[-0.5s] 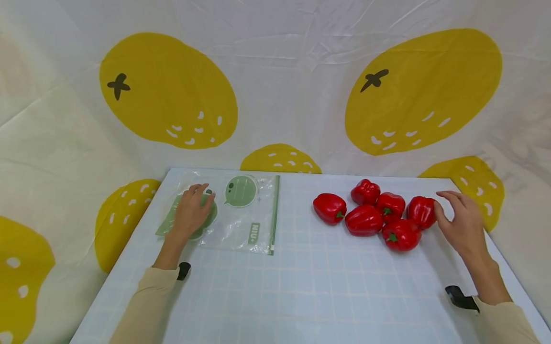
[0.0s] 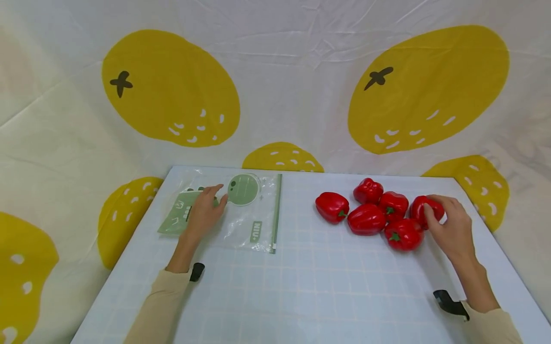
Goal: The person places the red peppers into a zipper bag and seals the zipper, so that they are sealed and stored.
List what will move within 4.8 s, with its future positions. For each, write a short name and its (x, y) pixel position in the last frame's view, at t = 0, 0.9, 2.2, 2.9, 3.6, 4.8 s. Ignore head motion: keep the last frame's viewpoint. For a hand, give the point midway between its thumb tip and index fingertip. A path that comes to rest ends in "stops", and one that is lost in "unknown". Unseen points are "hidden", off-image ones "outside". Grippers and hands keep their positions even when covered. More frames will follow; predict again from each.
left hand: (221, 191) (248, 196) (277, 209) (277, 214) (273, 220) (267, 224)
right hand: (428, 204) (394, 204) (342, 212) (322, 217) (304, 222) (277, 226)

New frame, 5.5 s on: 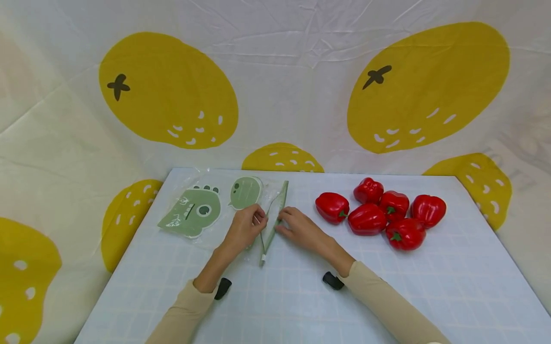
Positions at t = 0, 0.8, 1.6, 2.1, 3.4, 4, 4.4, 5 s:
red bell pepper: (332, 206) (332, 206) (332, 206) (332, 206) (332, 206) (332, 207) (329, 205) (313, 202)
left hand: (264, 221) (246, 212) (252, 211) (259, 211) stops
right hand: (276, 227) (277, 227) (277, 226) (286, 219) (330, 207) (334, 209) (333, 205) (320, 201)

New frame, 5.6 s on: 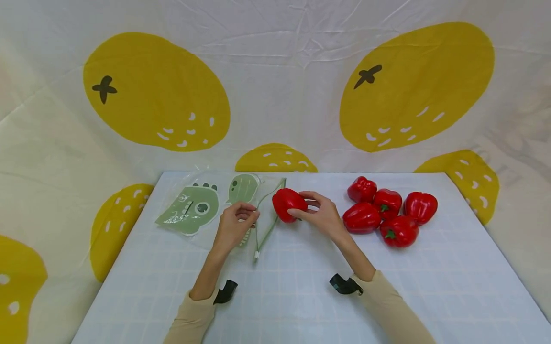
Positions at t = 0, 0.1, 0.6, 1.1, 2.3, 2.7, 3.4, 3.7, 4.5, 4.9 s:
red bell pepper: (289, 204) (288, 204) (278, 207) (276, 207) (265, 204) (262, 203) (255, 201) (253, 201) (249, 202) (246, 200)
left hand: (256, 214) (256, 214) (258, 214) (261, 215) (263, 216) (262, 217) (260, 220) (263, 227) stops
right hand: (295, 202) (292, 202) (282, 204) (279, 203) (271, 207) (268, 206) stops

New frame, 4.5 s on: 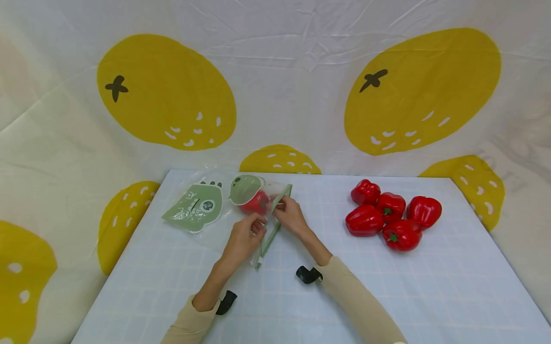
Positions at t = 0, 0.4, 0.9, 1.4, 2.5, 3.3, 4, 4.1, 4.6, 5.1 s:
red bell pepper: (364, 221) (364, 221) (364, 221) (364, 221) (364, 221) (366, 220) (363, 217) (362, 217) (358, 216) (350, 213)
round red bell pepper: (402, 235) (402, 235) (402, 235) (402, 235) (402, 235) (414, 240) (418, 243) stops
left hand: (264, 230) (263, 226) (264, 223) (264, 220) stops
right hand: (269, 205) (267, 204) (280, 205) (302, 200) (352, 209) (368, 222) (371, 221) (370, 221) (364, 219) (359, 212)

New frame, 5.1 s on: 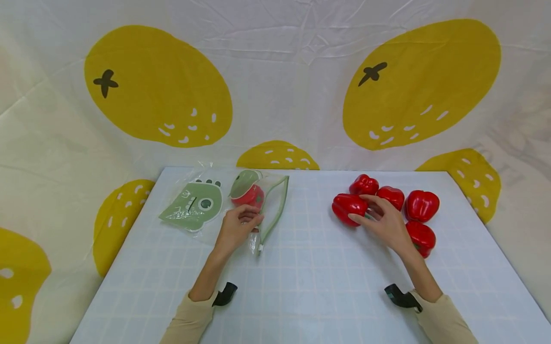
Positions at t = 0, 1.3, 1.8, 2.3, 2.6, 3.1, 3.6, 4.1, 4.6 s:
red bell pepper: (350, 209) (312, 201) (297, 199) (285, 200) (280, 201) (274, 200) (269, 200) (265, 200) (259, 197)
right hand: (358, 208) (320, 197) (305, 196) (291, 196) (285, 197) (277, 197) (275, 198) (273, 197) (269, 197)

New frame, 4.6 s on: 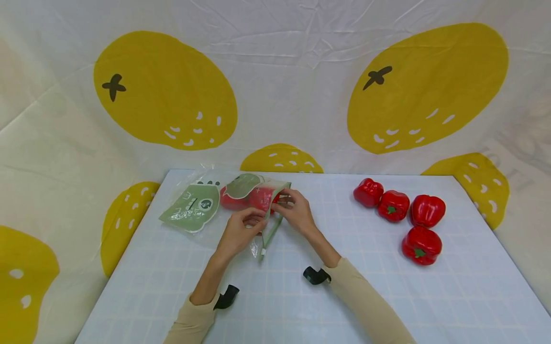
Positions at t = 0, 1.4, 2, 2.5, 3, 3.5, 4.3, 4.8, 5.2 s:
right hand: (273, 201) (273, 199) (291, 198) (312, 190) (337, 185) (359, 184) (373, 190) (374, 191) (369, 189)

